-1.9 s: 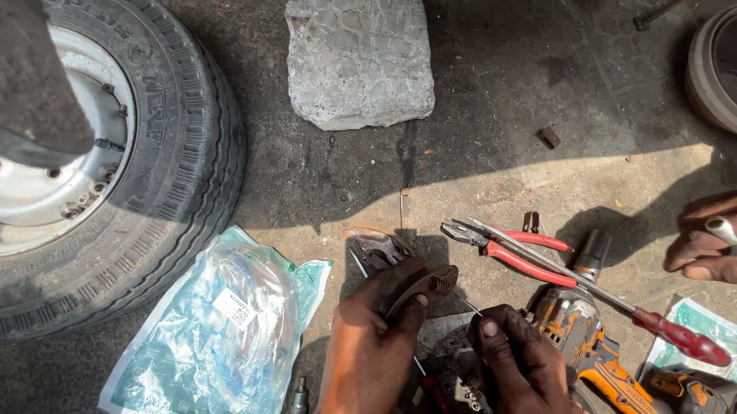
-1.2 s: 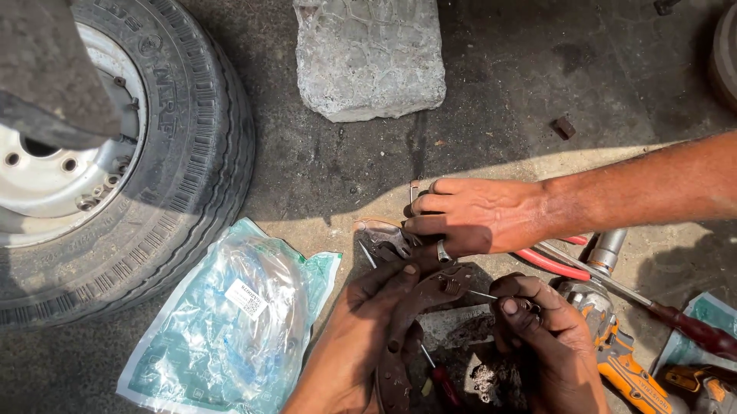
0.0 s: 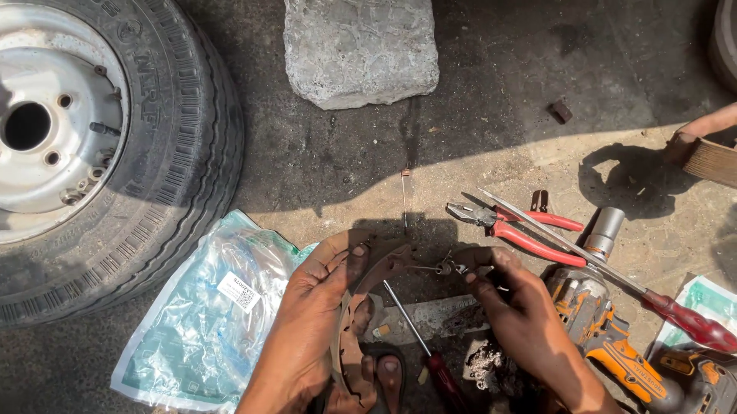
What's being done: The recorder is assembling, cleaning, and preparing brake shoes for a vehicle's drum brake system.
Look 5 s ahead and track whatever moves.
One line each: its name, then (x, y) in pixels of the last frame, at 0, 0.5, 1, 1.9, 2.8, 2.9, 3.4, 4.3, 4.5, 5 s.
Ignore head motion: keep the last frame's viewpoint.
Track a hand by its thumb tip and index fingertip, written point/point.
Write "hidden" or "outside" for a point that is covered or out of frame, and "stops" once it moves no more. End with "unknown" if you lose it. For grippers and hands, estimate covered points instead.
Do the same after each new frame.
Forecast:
rusty curved brake shoe: (355, 310) (358, 310) (346, 299) (350, 323) (304, 290) (303, 293) (327, 286) (318, 288) (261, 273) outside
small red-handled screwdriver: (415, 330) (415, 330) (415, 330) (415, 330) (402, 316) (394, 308) (386, 295) (411, 295) (426, 271) (429, 273)
threaded adjuster screw: (451, 267) (450, 265) (435, 180) stops
thin hold-down pin with spring: (424, 268) (446, 288) (419, 258) (426, 280) (347, 212) (348, 213) (359, 201) (422, 184) stops
left hand: (357, 252)/(372, 245) (354, 275)/(369, 261) (339, 263)/(357, 258) (356, 267)/(377, 259) (281, 241)/(298, 236) (282, 241)/(299, 236) (299, 240)/(318, 232) (294, 244)/(315, 238) (259, 217)/(256, 213) (266, 5)/outside
right hand: (475, 278)/(468, 255) (473, 279)/(460, 258) (470, 239)/(471, 202) (465, 295)/(446, 264) (440, 366)/(432, 331) (436, 361)/(430, 329) (427, 357)/(413, 320) (430, 336)/(420, 330) (441, 325)/(447, 302) (449, 320)/(453, 289)

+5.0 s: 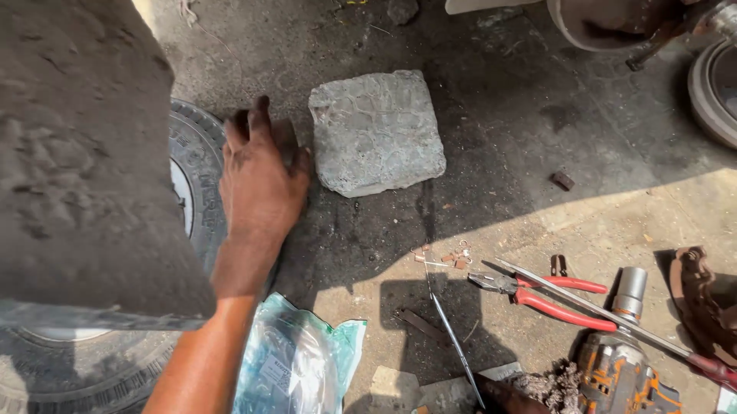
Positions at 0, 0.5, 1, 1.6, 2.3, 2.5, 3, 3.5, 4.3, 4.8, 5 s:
rusty curved brake shoe: (282, 138) (328, 166) stops
small red-handled screwdriver: (458, 351) (499, 348) (521, 333) stops
flat metal adjuster strut: (423, 325) (423, 325) (434, 345) (433, 348) (466, 356) (476, 359) (503, 366) (488, 344) (447, 348) (479, 354) (439, 351)
dirty grey rag: (550, 389) (550, 389) (537, 413) (695, 403) (462, 321) (535, 325) (597, 348) (546, 366) (523, 398) outside outside
left hand: (302, 152)/(258, 97) (392, 356)/(407, 328) (415, 359)/(402, 328) (406, 357)/(406, 330) (394, 345)/(384, 330) (392, 338)/(395, 323) (474, 359)/(475, 333) (479, 347)/(473, 318) (440, 338)/(437, 311) (479, 368)/(471, 329) (447, 354)/(438, 310)
right hand: (487, 400)/(487, 364) (518, 407)/(521, 352) outside (696, 365)/(674, 360) (472, 361)/(467, 330) (520, 362)/(514, 324) (560, 342)/(560, 307) (539, 383)/(537, 342) (530, 411)/(517, 349) outside/(492, 393) outside/(521, 406)

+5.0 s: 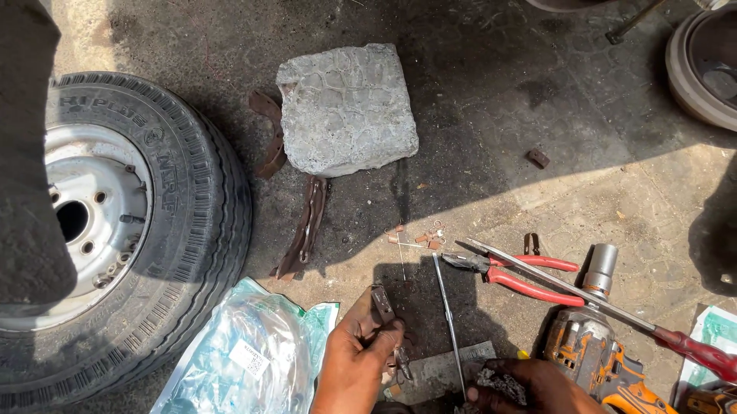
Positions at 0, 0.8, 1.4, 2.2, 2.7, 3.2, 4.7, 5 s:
flat metal adjuster strut: (389, 328) (457, 325) (454, 305) (478, 354) (358, 279) (371, 263) stops
dirty grey rag: (497, 389) (467, 367) (474, 361) (485, 302) (477, 350) (469, 399) stops
threaded adjuster screw: (427, 237) (427, 237) (427, 237) (427, 237) (427, 237) (427, 237) (431, 305) (428, 307)
left hand: (398, 330)/(393, 286) (454, 386)/(436, 310) (455, 373)/(436, 313) (474, 393)/(486, 352) (369, 309)/(363, 278) (343, 301)/(325, 261) (418, 321)/(421, 289) (434, 334)/(431, 296)
right hand: (474, 399)/(476, 378) (481, 360)/(483, 319) (484, 368)/(478, 321) (491, 311)/(495, 280) unknown

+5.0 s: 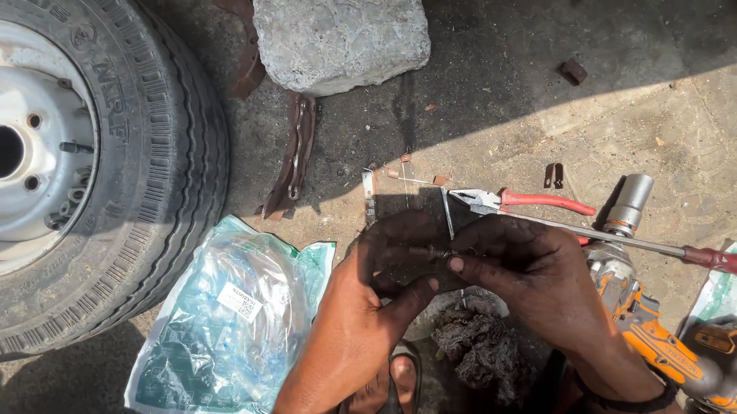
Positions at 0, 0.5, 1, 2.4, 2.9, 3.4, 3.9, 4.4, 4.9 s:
threaded adjuster screw: (428, 252) (425, 264) (440, 267) (433, 273) (452, 274) (448, 260) (466, 240) (435, 260) (439, 253)
left hand: (432, 282)/(430, 240) (429, 276)/(426, 271) (424, 270)/(426, 269) (436, 295)/(431, 257) (450, 300)/(441, 275) (455, 296)/(453, 274) (373, 264)/(444, 240) (422, 265)/(448, 241) (440, 257)/(450, 243)
right hand: (461, 271)/(459, 253) (455, 281)/(455, 257) (457, 283)/(453, 256) (456, 277)/(464, 253) (477, 288)/(485, 241) (474, 281)/(474, 250) (482, 266)/(483, 246) (463, 282)/(462, 269) (464, 282)/(464, 267)

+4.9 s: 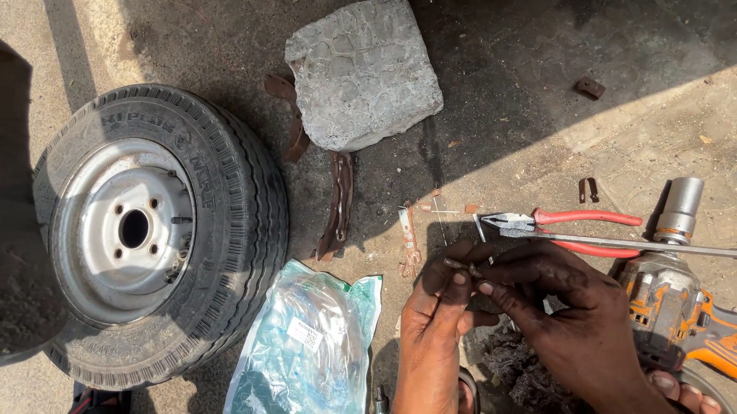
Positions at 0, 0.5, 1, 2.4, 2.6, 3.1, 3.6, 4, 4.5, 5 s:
threaded adjuster screw: (466, 268) (480, 284) (485, 281) (486, 304) (485, 308) (482, 318) (494, 311) (542, 243) (599, 164) (564, 285)
left hand: (462, 271)/(475, 257) (470, 273)/(475, 284) (473, 278)/(477, 286) (473, 303)/(457, 301) (469, 307)/(455, 304) (460, 301)/(454, 325) (478, 312)/(473, 301) (487, 309)/(470, 303) (495, 310)/(488, 293) (494, 286)/(477, 258)
right hand: (491, 293)/(490, 279) (494, 302)/(495, 279) (492, 300)/(490, 282) (513, 332)/(499, 300) (514, 335)/(492, 300) (525, 344)/(502, 306) (520, 334)/(492, 309) (523, 320)/(509, 298) (618, 175)/(619, 171) (585, 292)/(568, 270)

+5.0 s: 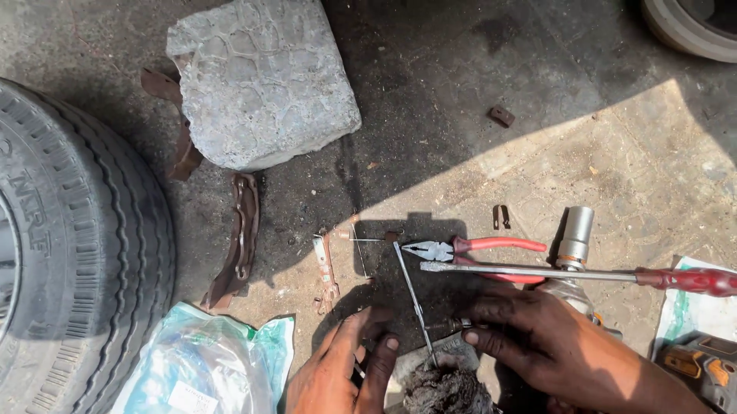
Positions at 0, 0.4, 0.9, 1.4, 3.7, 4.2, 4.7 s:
threaded adjuster screw: (454, 324) (467, 349) (457, 355) (419, 333) (365, 309) (379, 300) hidden
red-handled pliers: (466, 253) (466, 253) (466, 253) (457, 251) hidden hidden (430, 349)
left hand: (388, 330)/(372, 296) (439, 370)/(433, 341) (431, 377)/(427, 351) (399, 352)/(409, 344) (348, 328)/(344, 306) (365, 343)/(358, 307) (366, 346)/(357, 308)
right hand: (473, 333)/(458, 308) (488, 369)/(463, 354) (479, 372)/(462, 350) (506, 253)/(490, 225) unknown

